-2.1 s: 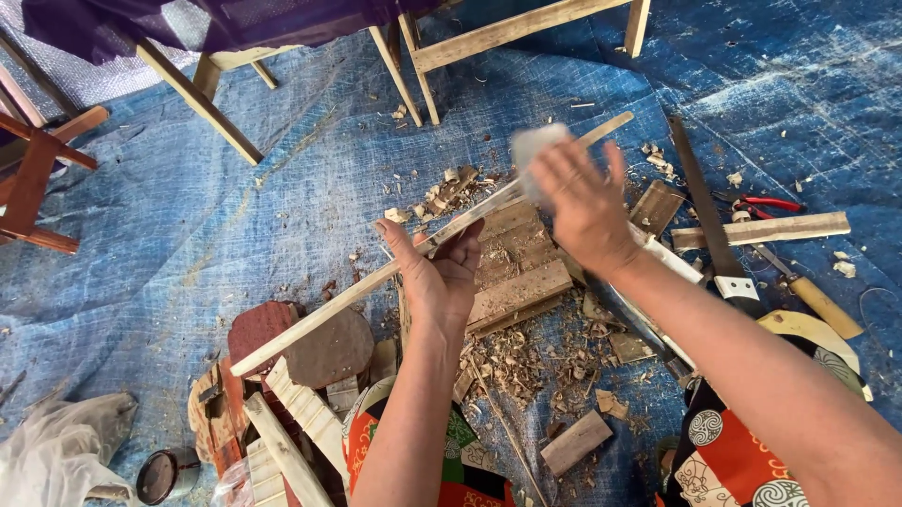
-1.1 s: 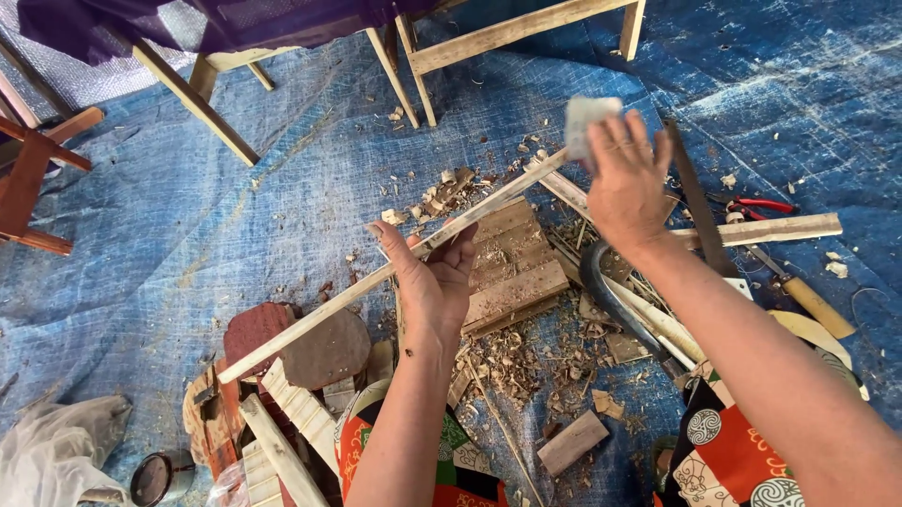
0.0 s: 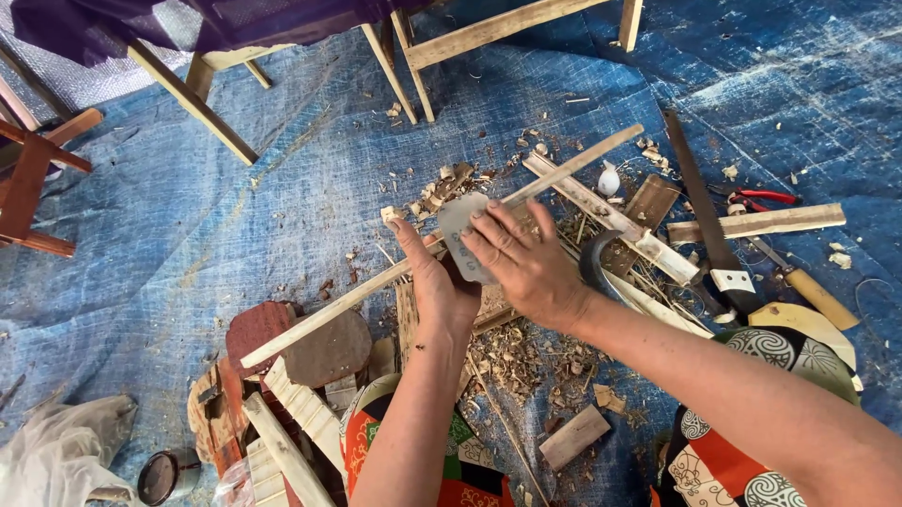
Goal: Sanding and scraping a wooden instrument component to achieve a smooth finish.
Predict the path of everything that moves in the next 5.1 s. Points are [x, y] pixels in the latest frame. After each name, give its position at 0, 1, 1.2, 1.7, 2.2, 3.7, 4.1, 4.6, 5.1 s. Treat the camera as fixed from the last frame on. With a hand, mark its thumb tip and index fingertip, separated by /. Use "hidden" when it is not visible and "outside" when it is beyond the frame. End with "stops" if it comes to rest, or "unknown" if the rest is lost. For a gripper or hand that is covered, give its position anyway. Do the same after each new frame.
long pale wooden plank: [440, 242] [425, 242] [420, 246] [436, 242] [430, 249] [416, 250] [426, 235] [446, 236] [431, 239]
sandpaper piece, maroon with grey back: [468, 234] [524, 164] [588, 126] [490, 199] [487, 209] [510, 178] [545, 151] [482, 209] [561, 148]
left hand: [391, 220]/[430, 237] [370, 225]/[416, 238] [364, 228]/[411, 236] [384, 225]/[425, 234] [396, 222]/[430, 232] [370, 225]/[405, 234] [385, 213]/[409, 226] [410, 201]/[431, 217] [384, 219]/[418, 230]
right hand: [482, 259]/[465, 229] [525, 194]/[520, 165] [593, 150]/[586, 123] [495, 226]/[489, 191] [493, 228]/[478, 207] [517, 195]/[497, 177] [540, 167]/[535, 143] [482, 239]/[473, 210] [556, 166]/[545, 147]

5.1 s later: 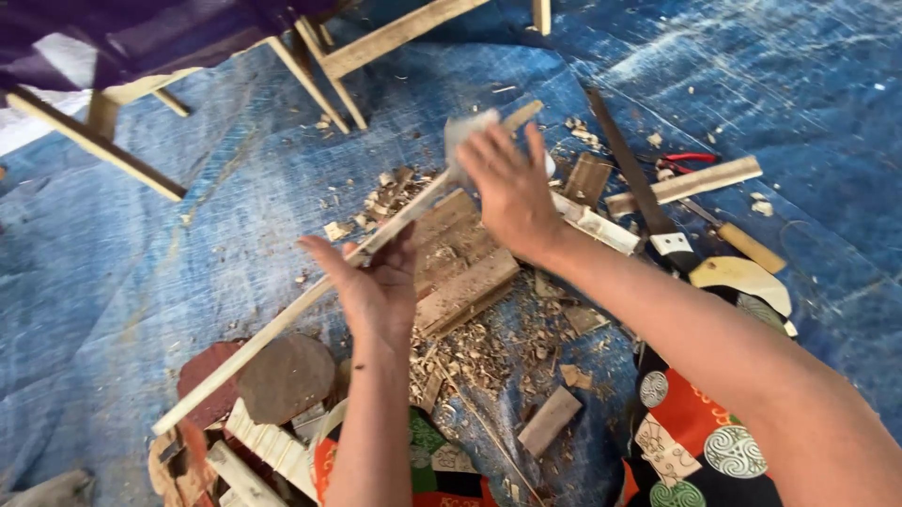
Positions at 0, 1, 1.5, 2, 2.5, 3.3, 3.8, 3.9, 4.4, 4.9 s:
long pale wooden plank: [359, 256] [364, 249] [357, 249] [359, 249] [371, 250] [378, 248] [362, 228] [363, 223] [327, 244] [366, 234]
sandpaper piece, maroon with grey back: [471, 144] [417, 224] [490, 135] [515, 123] [404, 241] [412, 220] [491, 138] [504, 124] [536, 135] [569, 98]
left hand: [297, 247]/[348, 248] [355, 232]/[347, 224] [348, 227]/[342, 214] [347, 230]/[351, 216] [358, 225]/[364, 213] [362, 225]/[367, 209] [315, 228]/[323, 220] [314, 225]/[322, 217] [268, 252]/[293, 237] [352, 221]/[364, 214]
right hand: [470, 162]/[454, 145] [439, 242]/[411, 227] [487, 156]/[474, 145] [516, 152]/[493, 136] [419, 258]/[399, 245] [420, 240]/[400, 224] [534, 151]/[531, 139] [529, 145]/[513, 142] [541, 142]/[552, 133] [571, 107]/[569, 93]

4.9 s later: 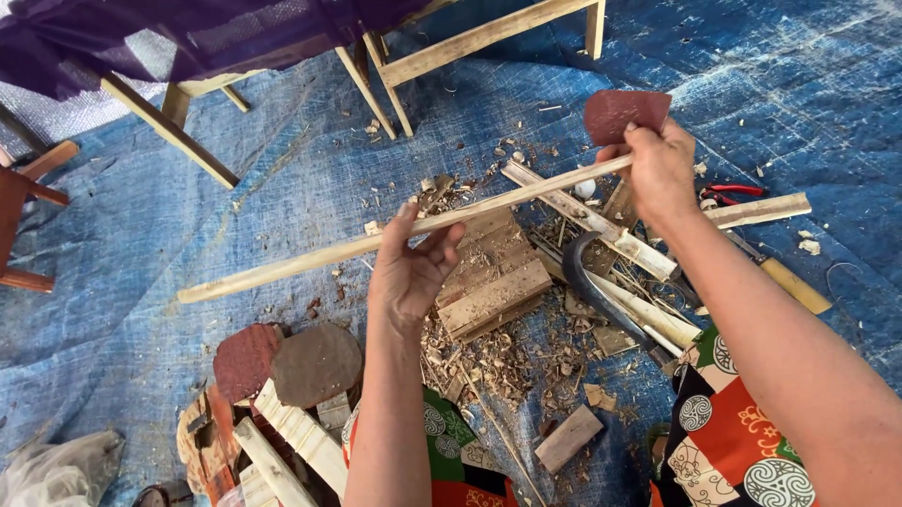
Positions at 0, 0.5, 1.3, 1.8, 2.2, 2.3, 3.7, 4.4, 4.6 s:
long pale wooden plank: [416, 227] [418, 240] [432, 235] [428, 238] [410, 238] [411, 237] [402, 238] [408, 234] [398, 239]
sandpaper piece, maroon with grey back: [624, 115] [487, 202] [499, 184] [507, 179] [598, 108] [593, 112] [590, 120] [542, 138] [577, 126]
left hand: [408, 211]/[415, 208] [472, 226]/[441, 194] [457, 225]/[434, 194] [460, 217]/[434, 196] [445, 220]/[419, 193] [449, 220]/[425, 194] [405, 213]/[409, 197] [386, 215]/[396, 203] [386, 214]/[398, 202]
right hand: [626, 124]/[625, 111] [508, 227]/[469, 209] [513, 206]/[477, 191] [518, 204]/[487, 197] [594, 144]/[574, 121] [588, 146]/[567, 127] [601, 141]/[583, 126] [541, 163]/[517, 155] [567, 159]/[550, 142]

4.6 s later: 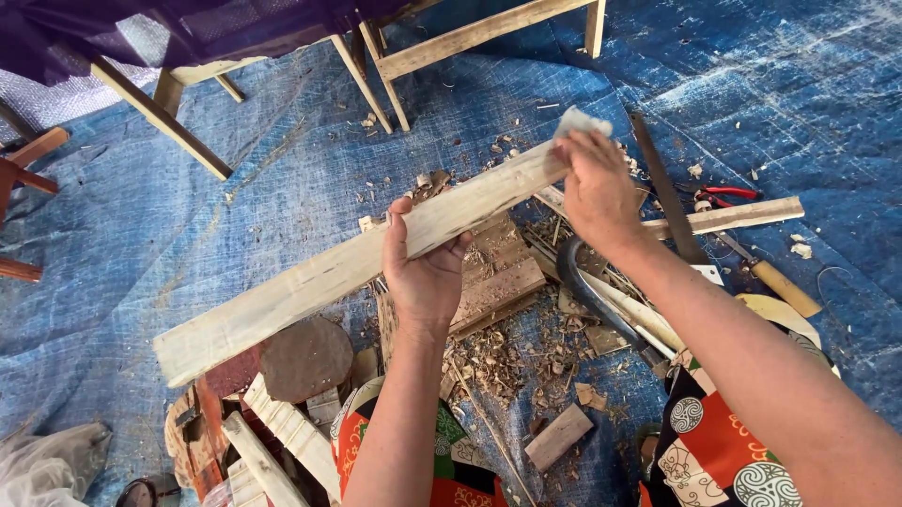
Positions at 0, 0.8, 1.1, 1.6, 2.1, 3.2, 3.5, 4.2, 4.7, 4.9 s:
long pale wooden plank: [397, 241] [370, 235] [386, 221] [530, 220] [473, 249] [545, 302] [531, 302] [535, 299] [552, 306] [541, 305]
sandpaper piece, maroon with grey back: [582, 128] [581, 154] [531, 238] [532, 220] [567, 156] [608, 158] [550, 251] [560, 217] [650, 107] [585, 184]
left hand: [386, 215]/[398, 202] [405, 212]/[385, 189] [442, 210]/[433, 200] [437, 198]/[481, 207] [484, 230]/[482, 221] [571, 321]/[568, 287] [556, 312]/[551, 277] [560, 314]/[553, 275] [568, 338]/[567, 287] [561, 328]/[556, 284]
right hand: [570, 162]/[554, 144] [588, 168]/[584, 166] [544, 255]/[523, 242] [525, 232]/[522, 220] [586, 175]/[563, 165] [623, 157]/[605, 146] [572, 256]/[535, 247] [585, 222]/[544, 216] [674, 127]/[647, 109] [599, 186]/[575, 178]

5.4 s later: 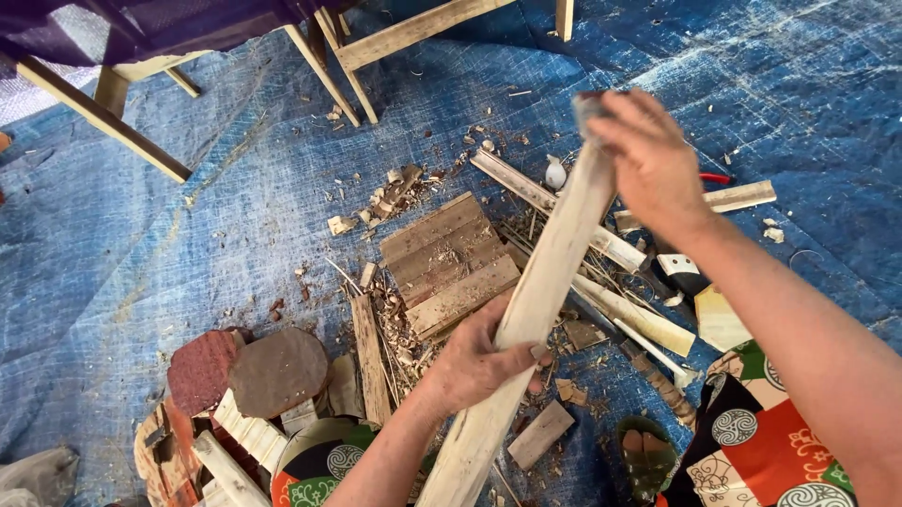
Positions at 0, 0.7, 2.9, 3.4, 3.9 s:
long pale wooden plank: [530, 310] [530, 316] [360, 452] [364, 471] [364, 471]
sandpaper piece, maroon with grey back: [591, 118] [539, 185] hidden hidden [564, 209]
long narrow wooden stick: [233, 475] [233, 475] [233, 475] outside outside
left hand: [540, 353]/[540, 295] [538, 347]/[525, 297] [381, 463]/[359, 446] [310, 502]/outside outside
right hand: [611, 137]/[585, 124] [560, 210]/[540, 205] unknown

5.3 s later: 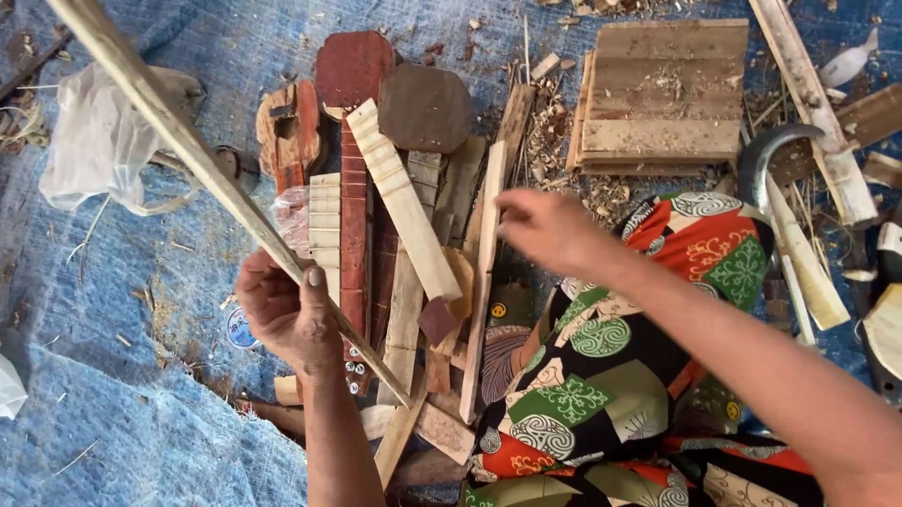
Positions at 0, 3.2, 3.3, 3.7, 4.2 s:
flat pale bamboo strip: [805, 256] [871, 224] outside [695, 109] [751, 32]
curved sickle with wrapped handle: [761, 176] [761, 176] [761, 176] [761, 176] [829, 330]
right hand: [513, 235]/[498, 204] [900, 310]/outside outside [781, 246]/[781, 219] [775, 330]/[799, 328]

